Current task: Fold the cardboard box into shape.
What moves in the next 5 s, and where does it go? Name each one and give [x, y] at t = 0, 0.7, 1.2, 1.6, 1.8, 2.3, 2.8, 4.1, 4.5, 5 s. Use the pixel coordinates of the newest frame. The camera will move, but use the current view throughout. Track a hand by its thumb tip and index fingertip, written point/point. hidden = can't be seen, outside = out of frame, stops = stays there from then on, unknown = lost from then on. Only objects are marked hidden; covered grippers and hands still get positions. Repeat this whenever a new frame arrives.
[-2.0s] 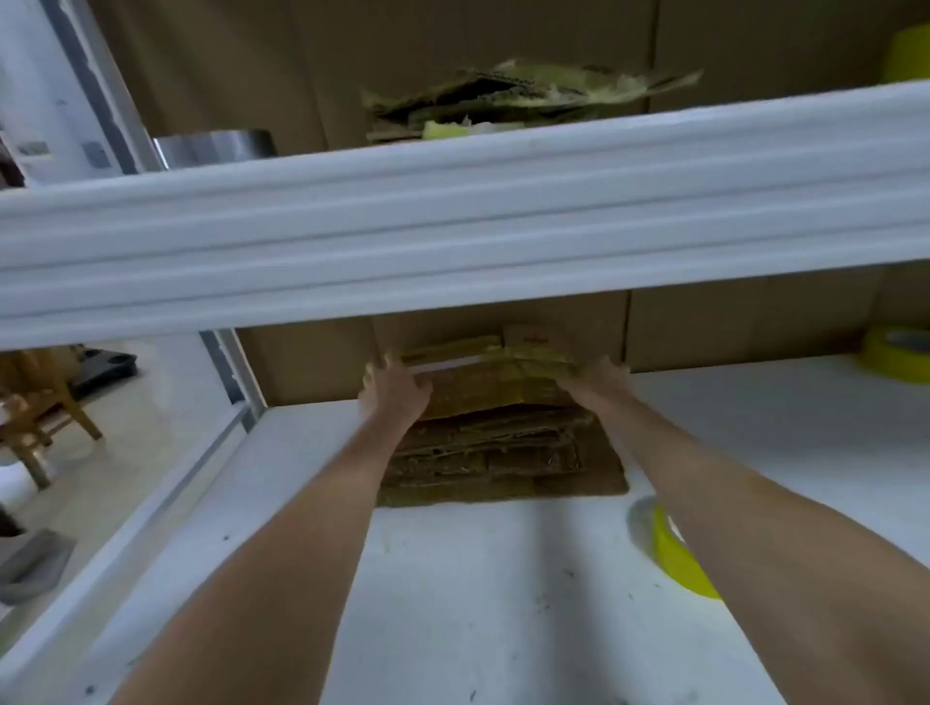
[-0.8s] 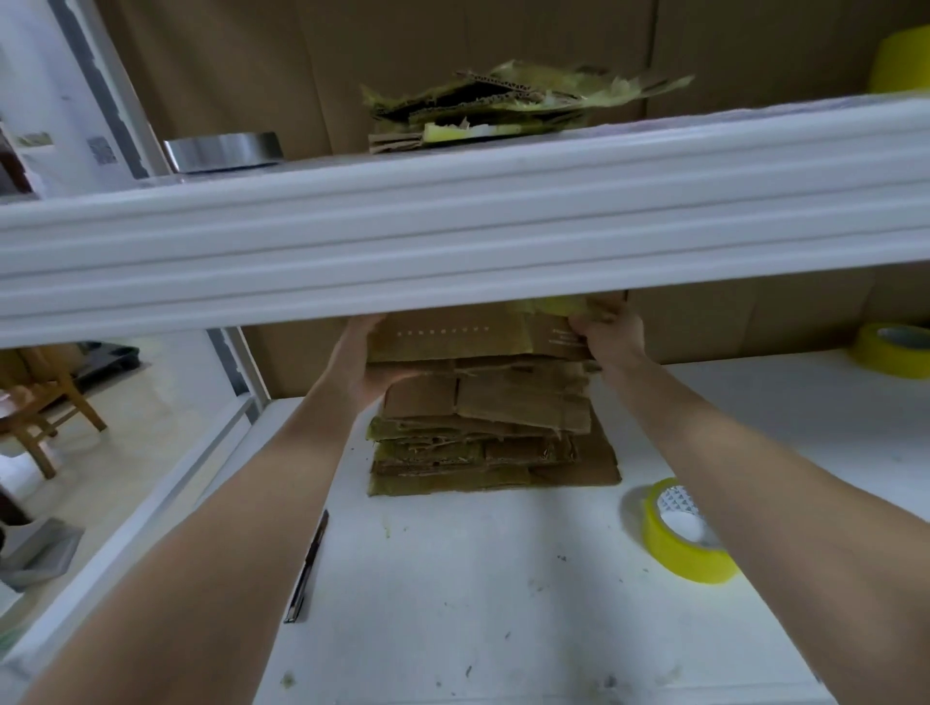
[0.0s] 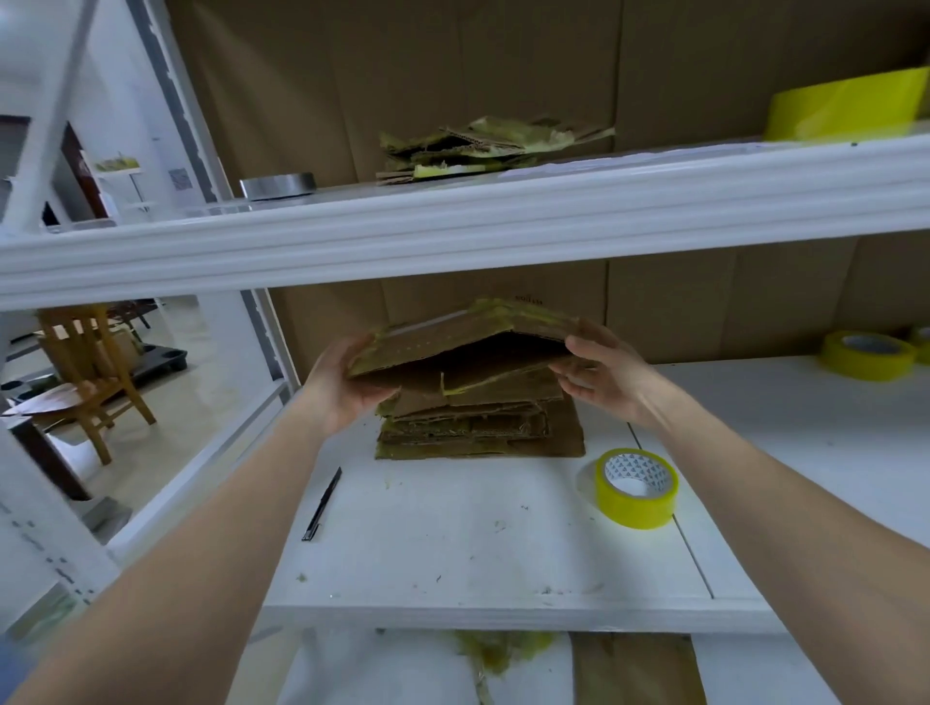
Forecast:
cardboard box with white label: [468, 346] [475, 413] [471, 382] [468, 407] [476, 437] [459, 455] [439, 453] [438, 448] [446, 445] [437, 464]
left hand: [369, 336]/[380, 338] [376, 399]/[350, 391] [412, 368]/[384, 346] [414, 385]/[381, 363] [415, 421]/[392, 391] [416, 449]/[380, 402] [397, 446]/[377, 407] [403, 434]/[356, 385] [414, 427]/[394, 394] [415, 456]/[388, 417]
right hand: [560, 345]/[567, 324] [556, 379]/[573, 372] [548, 354]/[568, 355] [520, 376]/[548, 367] [522, 408]/[553, 393] [505, 456]/[526, 395] [496, 436]/[496, 413] [499, 427]/[518, 409] [499, 431]/[515, 419] [488, 451]/[510, 441]

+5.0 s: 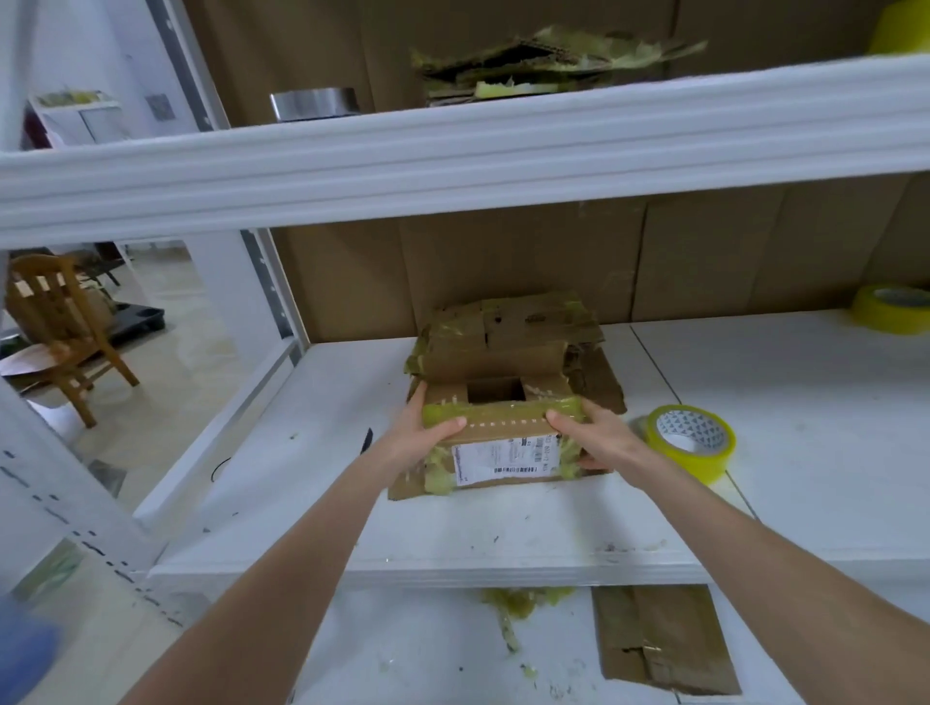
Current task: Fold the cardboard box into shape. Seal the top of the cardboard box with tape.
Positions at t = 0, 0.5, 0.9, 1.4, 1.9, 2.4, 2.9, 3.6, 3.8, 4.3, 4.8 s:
cardboard box with white label: [497, 424] [510, 440] [514, 447] [509, 446] [517, 445] [524, 449] [523, 456] [512, 455] stops
yellow tape roll: [689, 442] [689, 442] [689, 442] [689, 442] [689, 442] [690, 438] [535, 396] [508, 395] stops
left hand: [470, 416]/[431, 375] [478, 415]/[416, 345] [509, 447]/[499, 402] [511, 460]/[511, 410] [512, 455]/[496, 401] [511, 460]/[501, 405] [507, 468]/[487, 407] [457, 388]/[453, 406] [438, 388]/[432, 409] [409, 419]/[406, 433] [469, 417]/[452, 375]
right hand: [544, 410]/[559, 399] [551, 432]/[570, 429] [552, 432]/[597, 402] [534, 459]/[557, 399] [533, 459]/[548, 402] [676, 462]/[676, 444] [516, 349]/[524, 363] [502, 402]/[514, 359] [489, 389]/[498, 353] [481, 381]/[490, 355] [477, 379]/[480, 352]

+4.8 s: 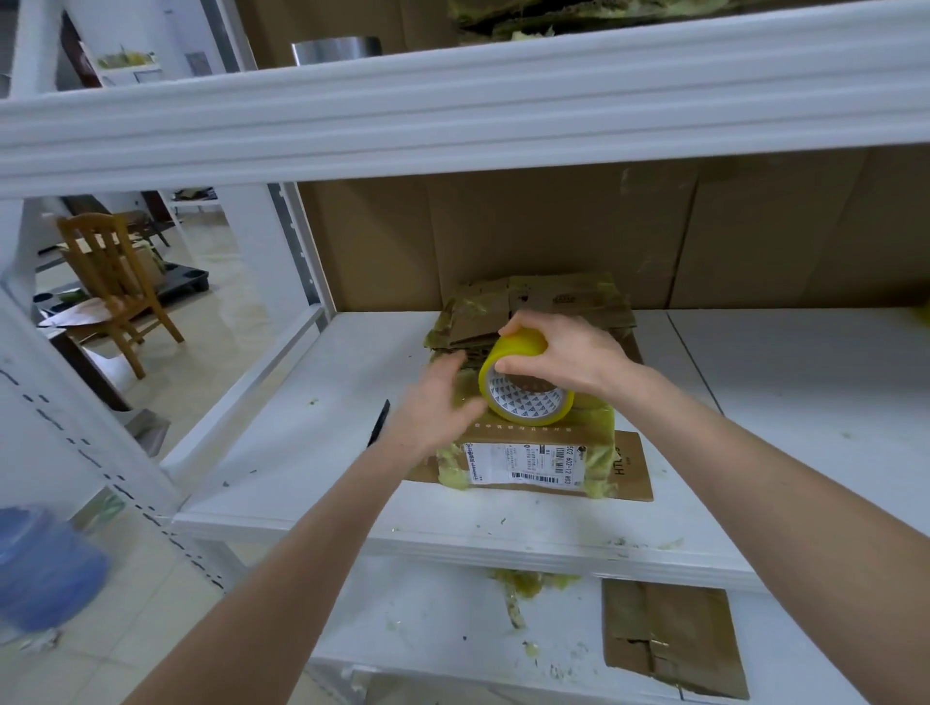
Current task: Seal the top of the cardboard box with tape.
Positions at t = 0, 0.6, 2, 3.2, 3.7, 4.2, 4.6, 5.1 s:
cardboard box with white label: [526, 439] [531, 437] [526, 430] [517, 417] [512, 413] [518, 406] stops
yellow tape roll: [526, 379] [594, 378] [683, 439] [701, 445] [678, 447] [662, 444] [667, 442] [703, 451]
slim black utility knife: [379, 423] [379, 423] [379, 423] [379, 423] [379, 423] [378, 415] [375, 389] [623, 380]
left hand: [484, 396]/[470, 352] [513, 443]/[488, 375] [551, 452]/[542, 388] [605, 436]/[607, 383] [607, 433]/[585, 379] [385, 421]/[372, 410] [358, 409]/[362, 402] [593, 394]/[591, 380]
right hand: [493, 358]/[499, 330] [550, 362]/[553, 328] [643, 420]/[635, 389] [650, 397]/[649, 396] [625, 397]/[631, 397] [609, 398]/[620, 397] [623, 392]/[629, 393] [651, 398]/[660, 406]

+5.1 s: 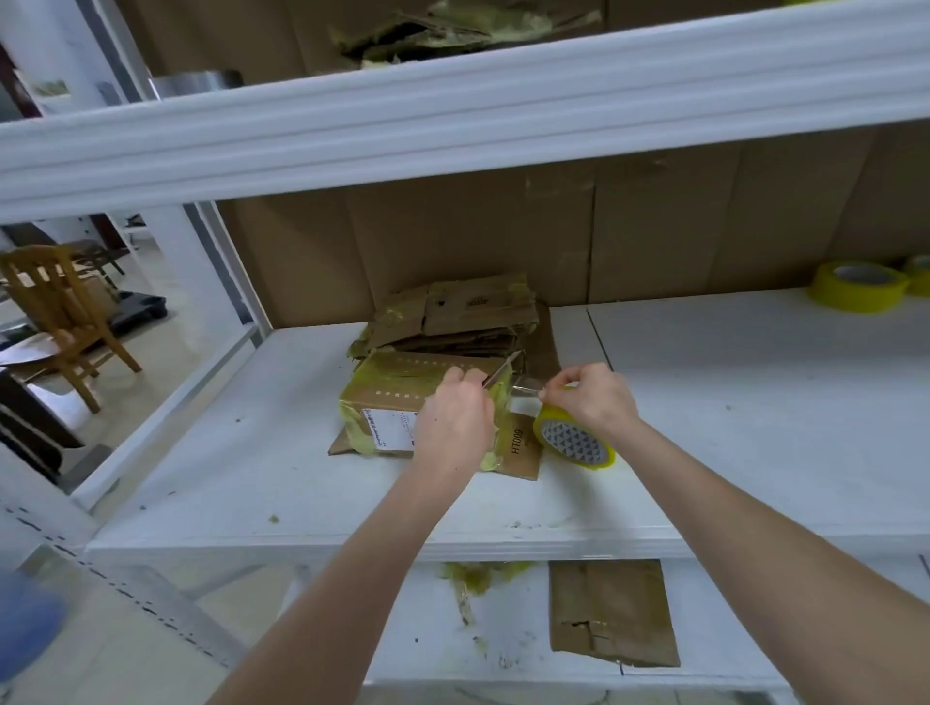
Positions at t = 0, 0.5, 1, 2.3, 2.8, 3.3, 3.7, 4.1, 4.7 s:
yellow tape roll: [575, 432] [579, 434] [578, 434] [561, 408] [551, 411] [584, 411] [619, 409] [638, 401] [651, 412]
slim black utility knife: [497, 372] [523, 378] hidden [428, 334] [287, 435] [271, 456] stops
left hand: [476, 387]/[478, 375] [492, 398]/[510, 368] [491, 415]/[509, 399] [406, 359]/[415, 341] [272, 465]/[282, 440] [562, 371]/[564, 352] [597, 375]/[596, 362] [614, 367]/[602, 374] [470, 358]/[474, 348]
right hand: [540, 387]/[548, 394] [543, 382]/[551, 397] [546, 382]/[549, 397] [559, 350]/[555, 359] [552, 359]/[547, 359] [580, 365]/[572, 364] [612, 372]/[627, 336] [626, 375]/[625, 356] [611, 413]/[600, 408]

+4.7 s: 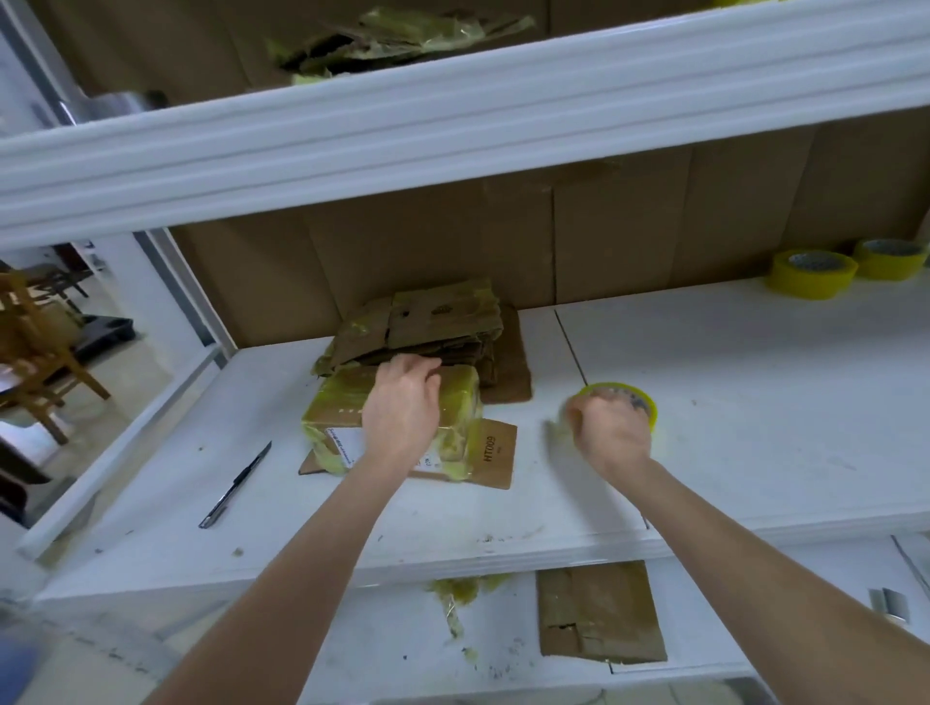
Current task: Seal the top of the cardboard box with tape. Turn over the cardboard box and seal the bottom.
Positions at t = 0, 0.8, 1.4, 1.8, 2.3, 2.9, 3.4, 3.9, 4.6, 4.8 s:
cardboard box with white label: [395, 422] [397, 426] [463, 419] [458, 450] [432, 408] [444, 446] [442, 438] [444, 435] [443, 456] [443, 456]
yellow tape roll: [616, 413] [614, 420] [614, 420] [614, 420] [614, 420] [614, 420] [614, 420] [613, 417] [535, 391] [522, 388]
left hand: [430, 372]/[434, 360] [337, 421]/[276, 426] [444, 409]/[435, 393] [429, 429]/[421, 424] [420, 406]/[398, 382] [432, 424]/[414, 420] [430, 407]/[417, 378] [475, 456]/[464, 402] [491, 381]/[474, 346] [476, 369]/[479, 376]
right hand: [577, 417]/[567, 411] [438, 409]/[462, 376] [487, 427]/[501, 435] [483, 450]/[511, 468] [444, 423]/[462, 442] [452, 443]/[484, 464] [459, 421]/[479, 450] [603, 446]/[594, 425] [533, 386]/[520, 367] [506, 377]/[502, 367]

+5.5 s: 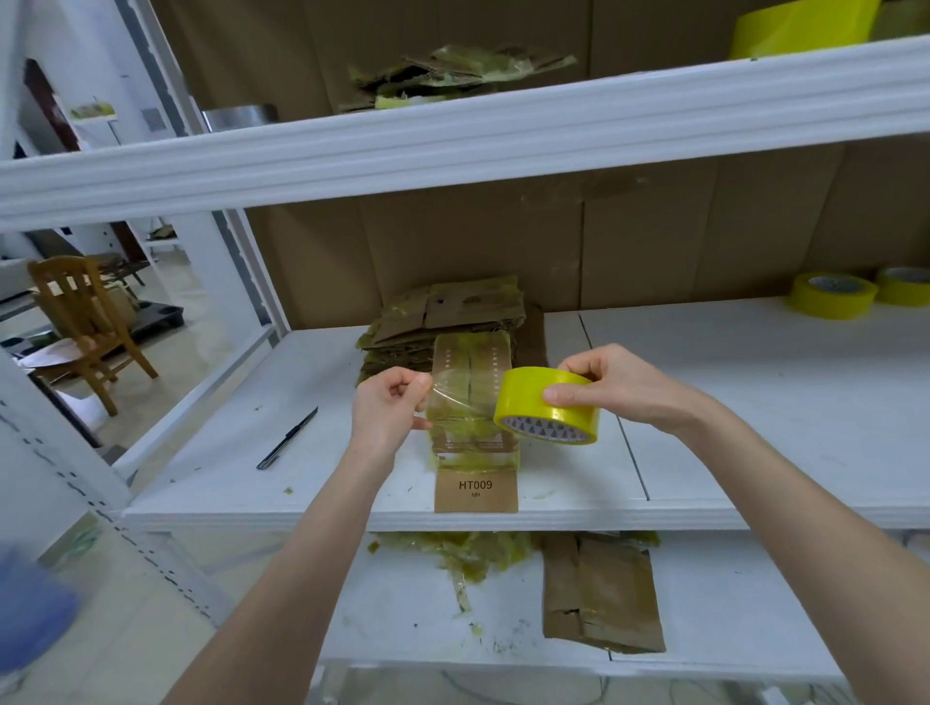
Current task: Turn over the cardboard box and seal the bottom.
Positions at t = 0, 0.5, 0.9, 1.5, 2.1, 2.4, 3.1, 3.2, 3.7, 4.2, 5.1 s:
yellow tape roll: [546, 406] [575, 424] [562, 418] [552, 425] [552, 432] [573, 429] [552, 419] [548, 416] [551, 423] [571, 434] [592, 432]
slim black utility knife: [288, 438] [288, 438] [288, 438] [288, 438] [288, 438] [288, 438] [288, 438] [288, 438] [298, 431] [468, 374] [512, 398]
left hand: [422, 376]/[429, 389] [399, 406]/[405, 415] [403, 413]/[407, 422] [410, 415]/[411, 405] [467, 441]/[496, 396] [459, 437]/[491, 394] [441, 394]/[432, 378] [382, 399]/[381, 384] [283, 450]/[285, 447] [437, 395]/[445, 389] [491, 420]/[490, 430]
right hand: [539, 392]/[556, 408] [549, 411]/[565, 419] [543, 405]/[553, 400] [538, 415]/[547, 413] [538, 422]/[543, 410] [551, 412]/[560, 397] [533, 398]/[537, 391] [528, 398]/[533, 392] [523, 401]/[526, 398] [543, 424]/[548, 394] [574, 412]/[574, 397]

